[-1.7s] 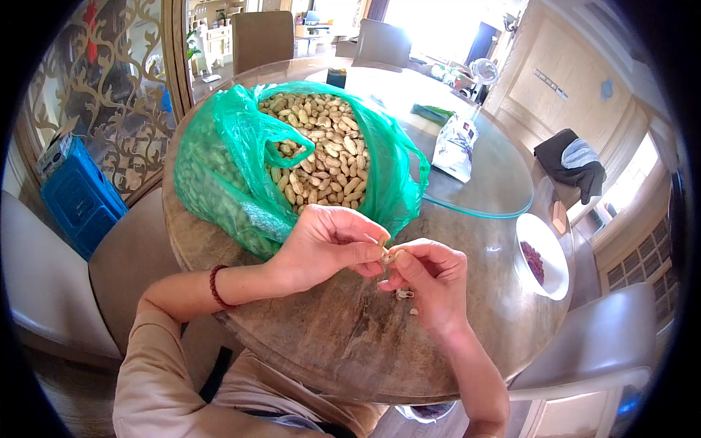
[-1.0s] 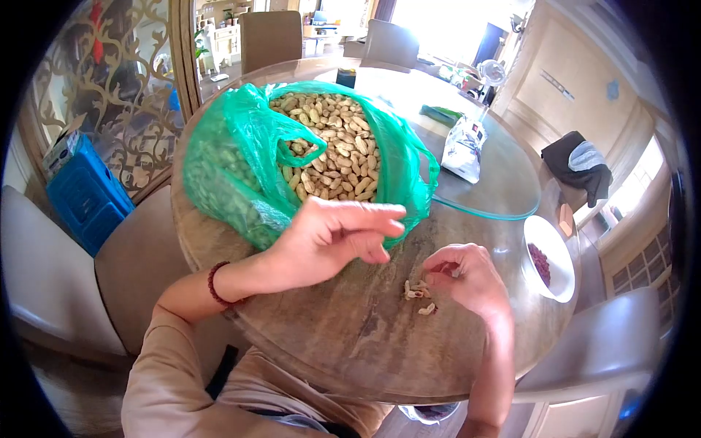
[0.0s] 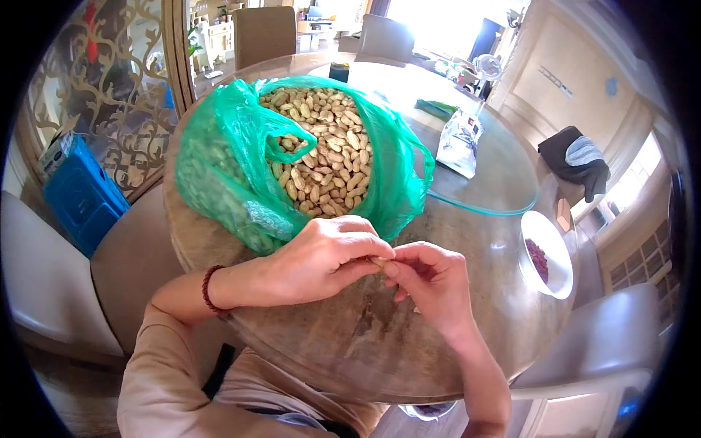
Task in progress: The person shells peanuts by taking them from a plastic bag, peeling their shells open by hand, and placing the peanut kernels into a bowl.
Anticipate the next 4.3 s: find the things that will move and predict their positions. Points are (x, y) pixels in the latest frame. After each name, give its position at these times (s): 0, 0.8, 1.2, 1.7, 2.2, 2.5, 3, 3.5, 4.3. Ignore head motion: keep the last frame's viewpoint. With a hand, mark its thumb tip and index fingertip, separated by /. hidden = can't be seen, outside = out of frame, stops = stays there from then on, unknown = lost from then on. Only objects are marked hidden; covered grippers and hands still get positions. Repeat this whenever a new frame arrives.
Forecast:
peanut in shell: (380, 262) (385, 259) (387, 255) (386, 260) (390, 246) (395, 242) hidden hidden hidden
left hand: (377, 267)/(390, 255) (380, 268)/(382, 260) (378, 256)/(382, 245) (375, 262)/(383, 257) (378, 238)/(380, 234) (379, 242)/(382, 237) (366, 226)/(375, 221) (327, 188)/(321, 181) (382, 258)/(383, 251)
right hand: (385, 267)/(385, 257) (387, 260)/(374, 263) (395, 253)/(380, 257) (388, 266)/(388, 255) (403, 248)/(396, 238) (404, 246)/(398, 232) (420, 268)/(418, 261) (416, 262)/(417, 256) (392, 259)/(389, 240)

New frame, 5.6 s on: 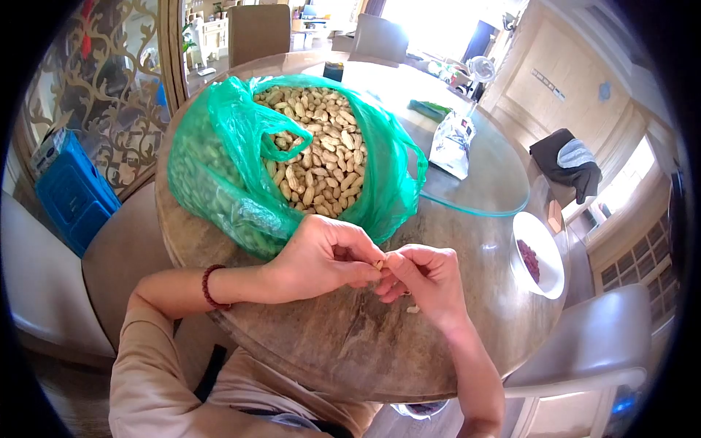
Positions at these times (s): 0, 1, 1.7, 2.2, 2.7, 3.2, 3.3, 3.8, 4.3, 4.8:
peanut in shell: (380, 265) (383, 261) (382, 263) (377, 261) (380, 257) (378, 285) (388, 313) stops
left hand: (377, 272)/(380, 267) (376, 256)/(384, 247) (377, 267)/(386, 256) (374, 266)/(381, 255) (376, 268)/(380, 260) (378, 292)/(393, 280) (379, 294)/(406, 276) (336, 193)/(342, 183) (332, 219)/(339, 209) (334, 219)/(336, 210)
right hand: (384, 262)/(380, 267) (392, 248)/(376, 239) (396, 248)/(378, 247) (389, 255)/(372, 248) (392, 262)/(379, 249) (509, 224)/(505, 210) (541, 236)/(541, 219) (511, 221)/(513, 214) (487, 220)/(487, 213) (468, 224)/(468, 213)

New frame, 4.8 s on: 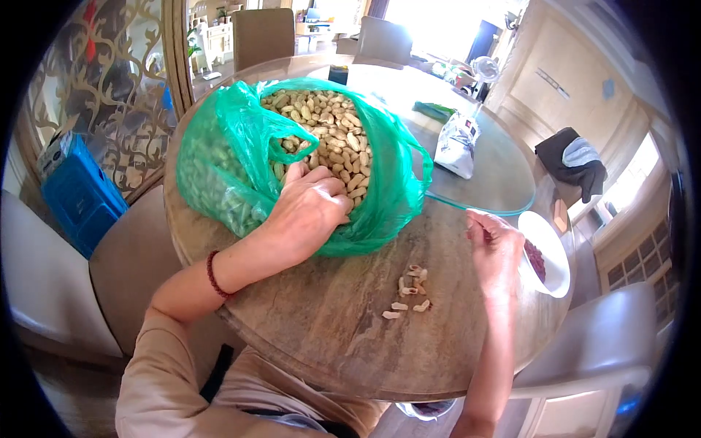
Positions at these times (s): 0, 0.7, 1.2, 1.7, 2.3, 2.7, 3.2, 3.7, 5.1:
peanut in shell: hidden (388, 243) (394, 258) (388, 259) (390, 248) (396, 254) hidden hidden hidden
left hand: (341, 220)/(342, 210) (383, 251)/(389, 236) (386, 273)/(397, 254) (385, 266)/(392, 251) (378, 247)/(389, 236) (381, 260)/(398, 228) (346, 193)/(357, 185) (330, 187)/(330, 176) (387, 267)/(398, 253)
right hand: (473, 223)/(472, 213) (391, 258)/(392, 239) (392, 262)/(394, 264) (393, 257)/(388, 252) (401, 247)/(391, 240) (405, 250)/(397, 245) (423, 265)/(422, 259) (421, 260)/(419, 257) (392, 257)/(390, 264)

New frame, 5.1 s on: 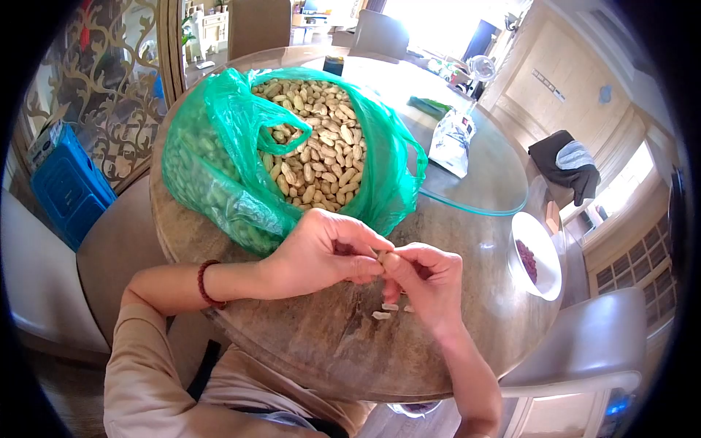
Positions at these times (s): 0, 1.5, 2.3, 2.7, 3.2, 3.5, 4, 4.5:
peanut in shell: hidden hidden hidden (346, 201) (370, 233) (379, 252) (382, 266) (390, 258)
left hand: (379, 268)/(392, 253) (330, 210)/(335, 197) (317, 210)/(323, 202) (341, 190)/(350, 181) (367, 238)/(379, 225) (371, 260)/(380, 250) (374, 271)/(381, 264) (384, 268)/(392, 258)
right hand: (385, 257)/(382, 264) (415, 262)/(413, 254) (409, 261)/(409, 256) (414, 255)/(411, 251) (411, 254)/(409, 250) (399, 258)/(396, 249) (360, 282)/(367, 243) (400, 251)/(398, 238)

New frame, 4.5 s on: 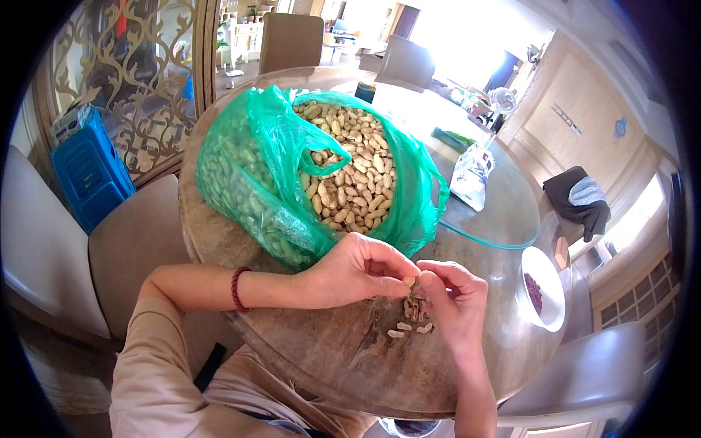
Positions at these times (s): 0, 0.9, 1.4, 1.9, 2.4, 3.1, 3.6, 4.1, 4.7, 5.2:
peanut in shell: (412, 280) (405, 275) (414, 278) (409, 267) (407, 262) (408, 307) hidden hidden hidden hidden
peanut shell piece: hidden hidden hidden hidden hidden hidden hidden hidden (437, 280) (419, 283)
left hand: (407, 289)/(414, 280) (404, 281)/(414, 268) (397, 287)/(420, 280) (400, 270)/(412, 251) (402, 269)/(412, 255) (401, 312)/(408, 301) (394, 322)/(405, 314) (396, 325)/(406, 318) (406, 301)/(420, 277) (410, 282)/(415, 280)
right hand: (422, 275)/(420, 263) (414, 270)/(406, 270) (420, 269)/(407, 257) (425, 268)/(412, 265) (408, 291)/(412, 260) (534, 248)/(533, 247) (542, 290)/(542, 288) (526, 291)/(529, 287) (438, 293)/(444, 283) (423, 290)/(416, 283)

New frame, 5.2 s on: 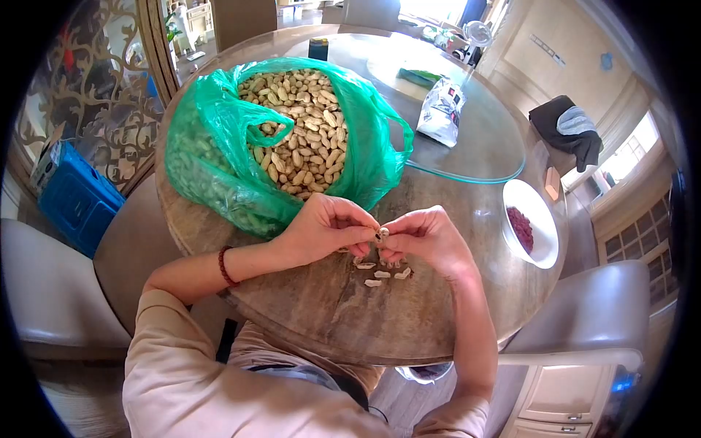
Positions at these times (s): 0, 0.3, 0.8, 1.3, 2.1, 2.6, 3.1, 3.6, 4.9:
peanut shell piece: (382, 232) (384, 238) (385, 252) hidden hidden hidden hidden hidden hidden
peanut in shell: hidden hidden hidden hidden (419, 208) (407, 212) (404, 218) (401, 214) (401, 209)
left hand: (370, 232)/(377, 230) (372, 245)/(379, 237) (369, 262)/(379, 246) (307, 155)/(304, 148) (417, 209)/(428, 194) (400, 212)/(408, 194) (401, 227)/(412, 213) (396, 219)/(403, 207) (399, 212)/(404, 208)
right hand: (387, 238)/(380, 232) (391, 238)/(386, 235) (397, 257)/(391, 245) (406, 238)/(402, 230) (433, 203)/(426, 194) (407, 216)/(403, 204) (403, 219)/(409, 225) (402, 210)/(396, 209) (413, 197)/(401, 199)

